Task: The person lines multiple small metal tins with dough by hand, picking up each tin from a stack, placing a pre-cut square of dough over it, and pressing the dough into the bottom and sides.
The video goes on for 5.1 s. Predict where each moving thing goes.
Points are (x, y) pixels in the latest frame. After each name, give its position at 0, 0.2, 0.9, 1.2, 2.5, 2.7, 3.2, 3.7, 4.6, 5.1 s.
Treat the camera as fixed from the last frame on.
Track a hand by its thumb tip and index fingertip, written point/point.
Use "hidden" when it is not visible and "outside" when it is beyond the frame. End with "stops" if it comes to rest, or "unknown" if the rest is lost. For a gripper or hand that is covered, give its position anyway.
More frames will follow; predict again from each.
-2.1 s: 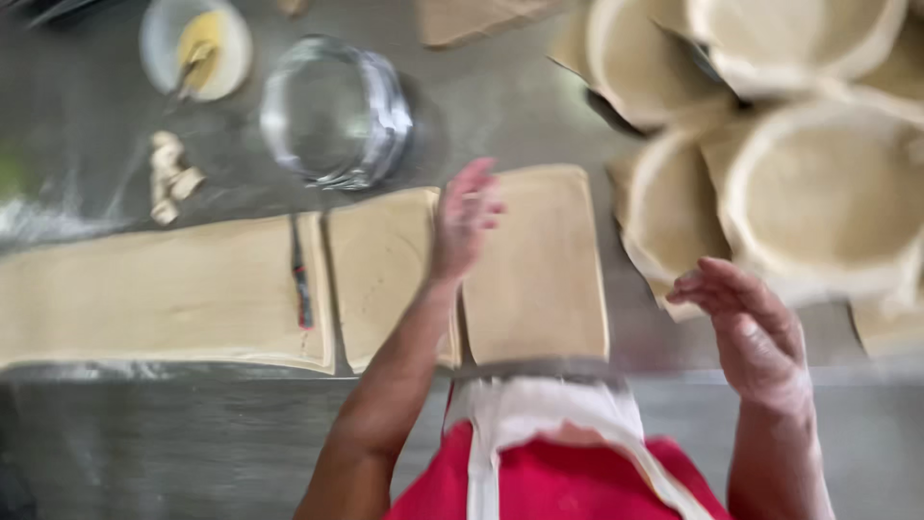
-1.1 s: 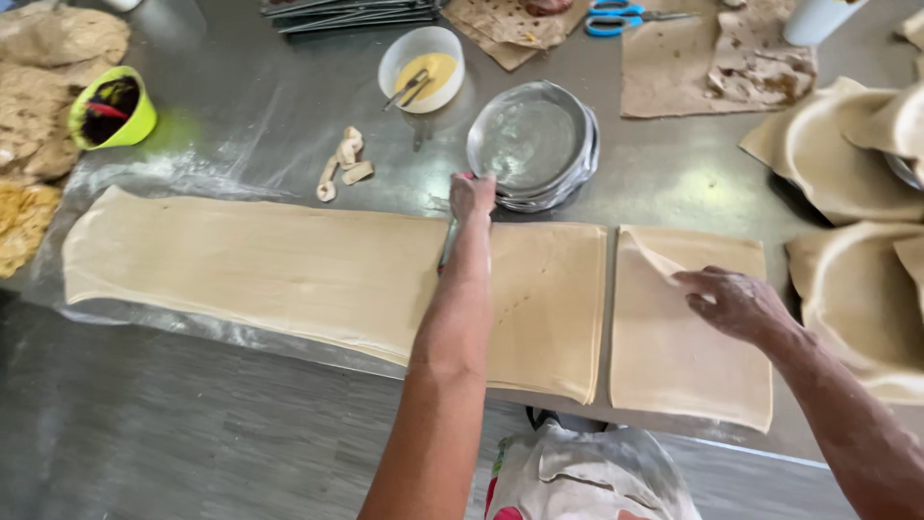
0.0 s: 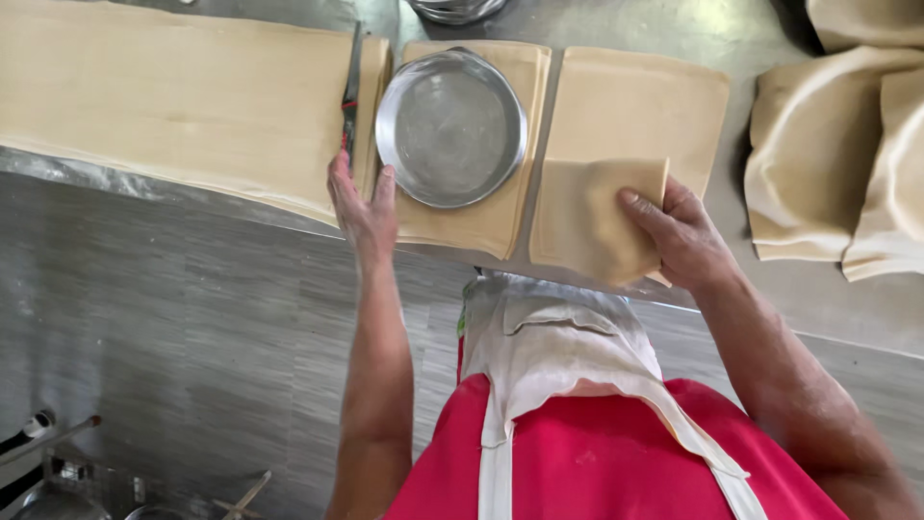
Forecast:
round metal tin: (450, 129) (500, 118) (500, 118) (500, 118) hidden hidden hidden hidden hidden hidden
round metal tin: (456, 6) (456, 6) (456, 6) (456, 6) (456, 6) (456, 6) (456, 6) (456, 6) outside outside
square of dough: (603, 217) (571, 259) (519, 214) (526, 205) (464, 165) (473, 161) (526, 144) (527, 152) outside hidden
square of dough: (638, 113) (638, 113) (638, 113) (638, 113) (638, 113) (638, 113) (638, 113) (638, 113) (638, 113) (678, 127)
left hand: (386, 171)/(344, 154) (474, 187)/(508, 176) (387, 197)/(397, 183) (461, 222)/(438, 197) (542, 195)/(540, 141) (488, 240)/(490, 223) (443, 150)/(443, 140) (455, 160)/(451, 127) (262, 19)/(217, 26) (280, 27)/(277, 24)
right hand: (623, 200)/(607, 187) (597, 237)/(562, 209) (641, 178)/(625, 171) (597, 213)/(605, 189) (540, 146)/(540, 132) (550, 147)/(553, 121) (464, 199)/(464, 151) (601, 136)/(612, 97) outside (647, 99)/(659, 58)

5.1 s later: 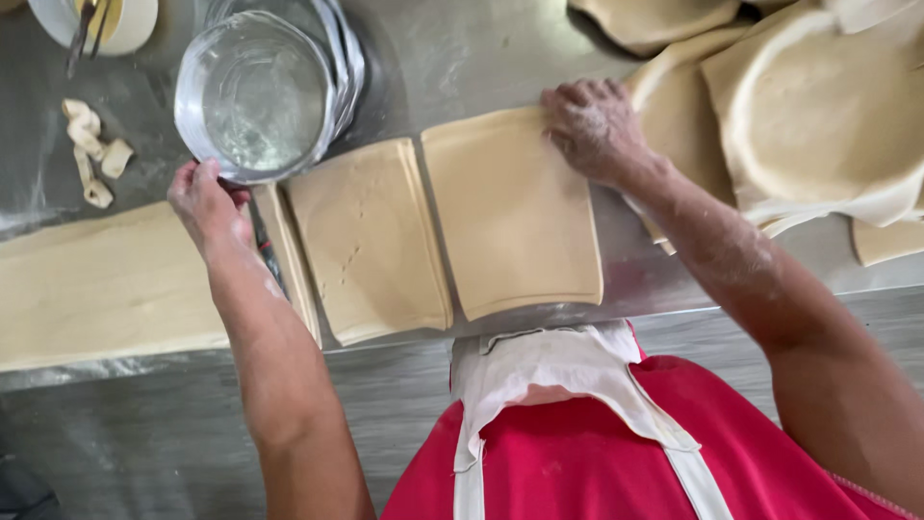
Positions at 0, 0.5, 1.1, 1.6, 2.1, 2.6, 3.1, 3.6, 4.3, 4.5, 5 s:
round metal tin: (256, 98) (361, 243) (323, 272) (323, 272) (323, 272) (323, 272) (323, 272) hidden hidden hidden hidden
square of dough: (513, 212) (548, 209) (526, 235) (524, 276) (503, 317) (441, 251) (446, 260) (427, 219) (423, 217) (432, 220) (448, 205)
left hand: (216, 168)/(214, 164) (328, 238)/(309, 225) (537, 298)/(520, 263) (482, 261)/(468, 244) (429, 291)/(442, 260) (376, 250)/(361, 237) (410, 298)/(398, 293) (462, 209)/(421, 172) (461, 282)/(475, 257) (389, 239)/(386, 236) (388, 224)/(375, 206)
right hand: (547, 139)/(547, 101) (568, 135)/(560, 124) (562, 294)/(551, 276) (562, 271)/(559, 250) (570, 266)/(534, 253) (539, 213)/(549, 185) (515, 272)/(517, 261) (491, 214)/(503, 178) (487, 173)/(487, 148) (471, 215)/(460, 190) (414, 266)/(402, 225)

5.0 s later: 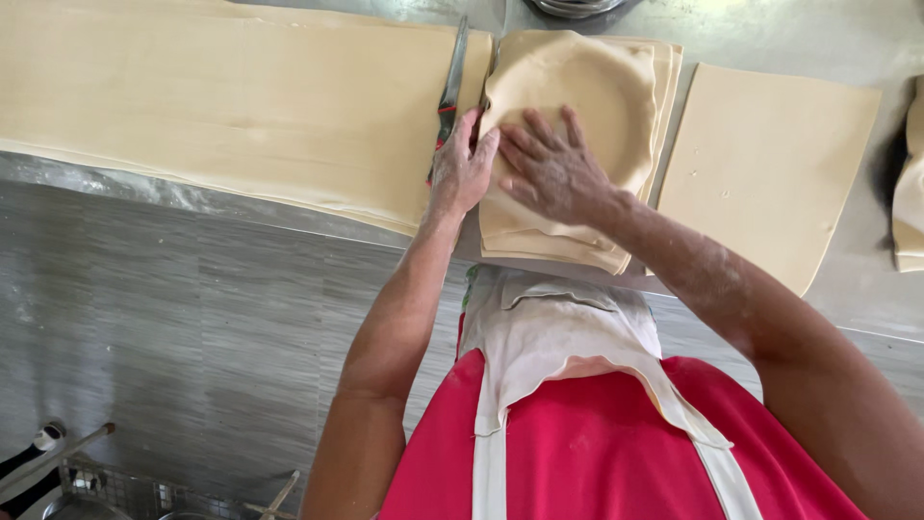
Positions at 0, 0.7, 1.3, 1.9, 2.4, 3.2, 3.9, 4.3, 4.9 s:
round metal tin: (577, 4) (577, 4) outside (438, 19) (544, 134) (544, 134) (544, 134) hidden hidden
square of dough: (569, 127) (769, 138) outside hidden hidden hidden hidden hidden hidden
square of dough: (765, 170) (765, 170) (765, 170) (735, 172) (735, 240) (603, 264) (545, 222) (558, 139) (589, 126)
left hand: (493, 129)/(481, 105) (663, 130)/(662, 92) outside (348, 77)/(343, 63) (584, 199)/(589, 163) (444, 226)/(448, 216) (471, 199)/(465, 198) (558, 133)/(534, 86) (541, 220)/(553, 192)
right hand: (505, 185)/(503, 137) (904, 155)/(888, 133) outside (672, 115)/(677, 95) (693, 254)/(696, 218) (699, 223)/(682, 213) (600, 218)/(611, 184) (616, 132)/(628, 106) (596, 109)/(599, 87)

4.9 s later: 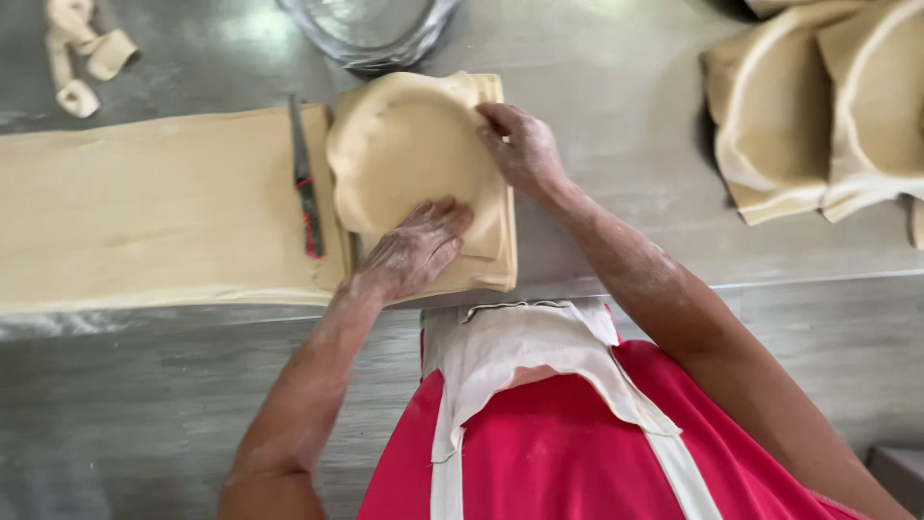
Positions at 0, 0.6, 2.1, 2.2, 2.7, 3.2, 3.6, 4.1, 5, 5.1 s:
round metal tin: (368, 14) (368, 14) (310, 9) (303, 13) (614, 159) (640, 137) stops
square of dough: (416, 162) (486, 152) hidden hidden hidden hidden hidden hidden hidden hidden
square of dough: (396, 226) (396, 226) (396, 226) (396, 226) (443, 214) (449, 212) (476, 264) (512, 251) (608, 183) (604, 198)
left hand: (456, 236)/(466, 206) (411, 175)/(402, 171) (263, 61)/(255, 67) (245, 56)/(244, 62) (388, 139)/(366, 105) (422, 245)/(424, 233) (436, 239)/(418, 218) (433, 201)/(436, 201) (519, 209)/(517, 194) (522, 197)/(516, 184)
right hand: (482, 122)/(482, 101) (424, 218)/(421, 174) (880, 82)/outside (772, 110)/(806, 72) (674, 162)/(695, 129) (619, 168)/(630, 136) (520, 241)/(530, 212) (599, 218)/(589, 213) (612, 258)/(624, 246) (624, 251)/(634, 241)

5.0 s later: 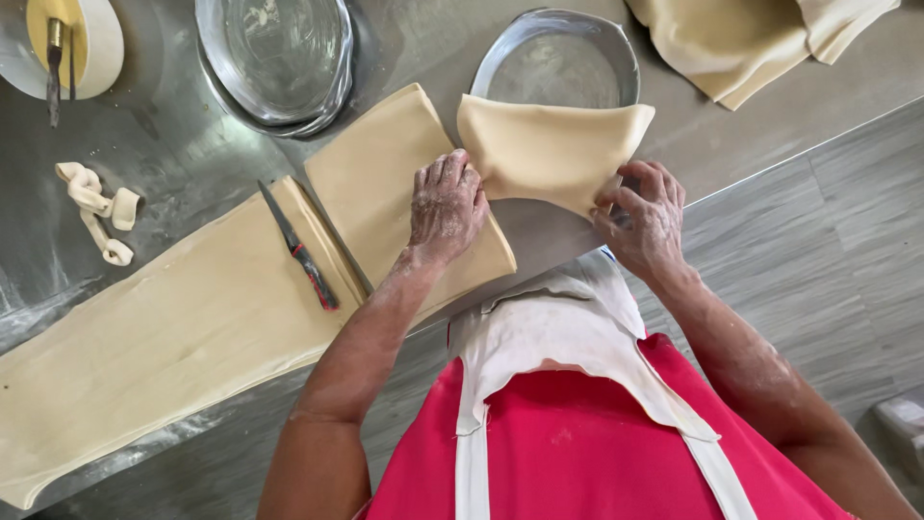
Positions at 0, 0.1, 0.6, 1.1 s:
square of dough: (553, 152) (546, 170) (542, 118) (528, 130)
left hand: (483, 199)/(476, 185) (476, 188)/(466, 177) (573, 122)/(557, 68) (584, 162)/(590, 115)
right hand: (598, 224)/(605, 209) (601, 215)/(608, 202) (612, 133)/(610, 104) (595, 121)/(595, 106)

